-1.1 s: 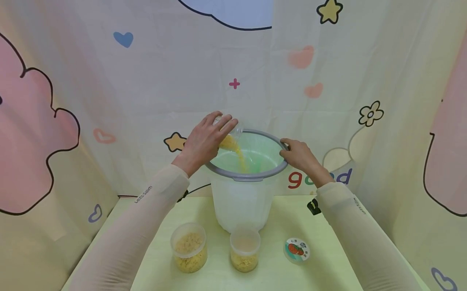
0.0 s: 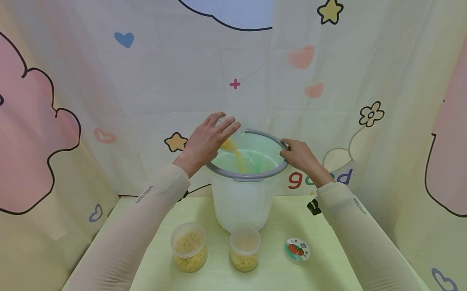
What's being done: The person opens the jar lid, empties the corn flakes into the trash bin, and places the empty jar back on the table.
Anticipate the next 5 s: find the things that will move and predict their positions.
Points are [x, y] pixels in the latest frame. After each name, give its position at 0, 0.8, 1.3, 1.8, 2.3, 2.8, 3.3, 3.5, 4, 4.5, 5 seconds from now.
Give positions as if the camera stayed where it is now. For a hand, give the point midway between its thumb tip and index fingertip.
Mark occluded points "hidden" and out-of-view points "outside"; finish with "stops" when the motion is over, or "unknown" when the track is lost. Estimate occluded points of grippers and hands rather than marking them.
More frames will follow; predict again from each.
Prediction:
left hand: [230, 135] [231, 135] [232, 139] [232, 142] [233, 144] [233, 144] [234, 143] [234, 141] [234, 143] [232, 140] [231, 132]

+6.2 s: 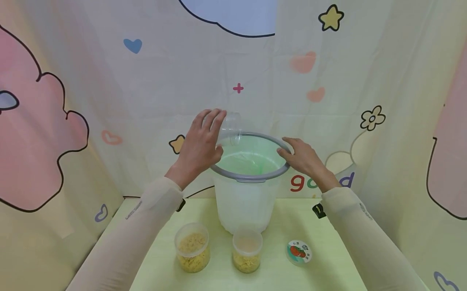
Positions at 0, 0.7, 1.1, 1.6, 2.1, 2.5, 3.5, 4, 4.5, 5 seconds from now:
clear plastic jar: [227, 129] [222, 135] [218, 138] [216, 144] [220, 158] [222, 168] [230, 198] [237, 211] [249, 220] [263, 228]
left hand: [224, 130] [219, 136] [213, 139] [211, 145] [217, 158] [219, 167] [230, 194] [237, 205] [250, 215] [263, 222]
right hand: [279, 144] [275, 144] [274, 149] [276, 157] [278, 168] [278, 177] [279, 199] [285, 205] [294, 209] [299, 214]

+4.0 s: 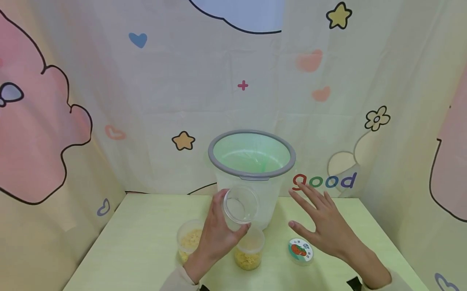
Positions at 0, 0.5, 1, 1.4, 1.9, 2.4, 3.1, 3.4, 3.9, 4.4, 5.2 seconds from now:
clear plastic jar: [240, 209] [252, 218] [265, 226] [277, 231] [288, 236] [293, 245] [295, 255] stops
left hand: [240, 203] [253, 213] [266, 220] [276, 223] [286, 230] [291, 237] [291, 246] [290, 247] stops
right hand: [288, 203] [297, 208] [302, 213] [309, 221] [317, 224] [319, 225] stops

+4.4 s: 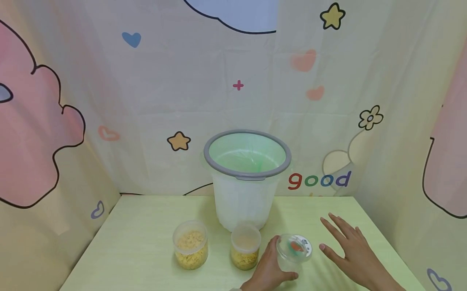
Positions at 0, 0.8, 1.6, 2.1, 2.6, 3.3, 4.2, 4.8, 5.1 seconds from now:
left hand: [286, 248] [283, 246] [288, 228] [285, 220] [278, 220] [255, 218] [241, 225] [242, 233] [245, 233]
right hand: [315, 227] [314, 227] [313, 224] [312, 222] [307, 219] [296, 213] [281, 214] [272, 216] [271, 216]

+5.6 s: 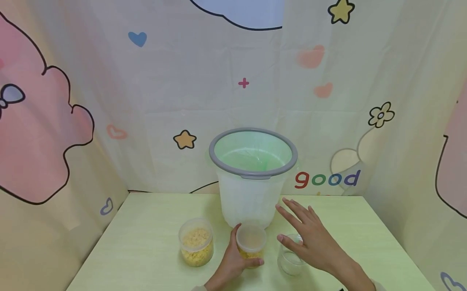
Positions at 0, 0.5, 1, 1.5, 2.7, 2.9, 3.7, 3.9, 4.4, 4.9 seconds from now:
right hand: [275, 216] [275, 217] [270, 216] [259, 218] [245, 221] [246, 221] [247, 223] [247, 224] [246, 226] [247, 234]

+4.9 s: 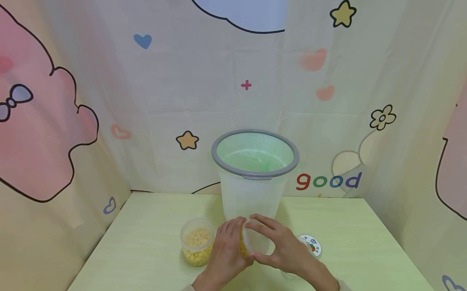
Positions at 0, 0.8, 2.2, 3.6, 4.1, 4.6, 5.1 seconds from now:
right hand: [248, 234] [248, 221] [248, 238] [246, 230] [245, 232] [249, 213] [245, 220]

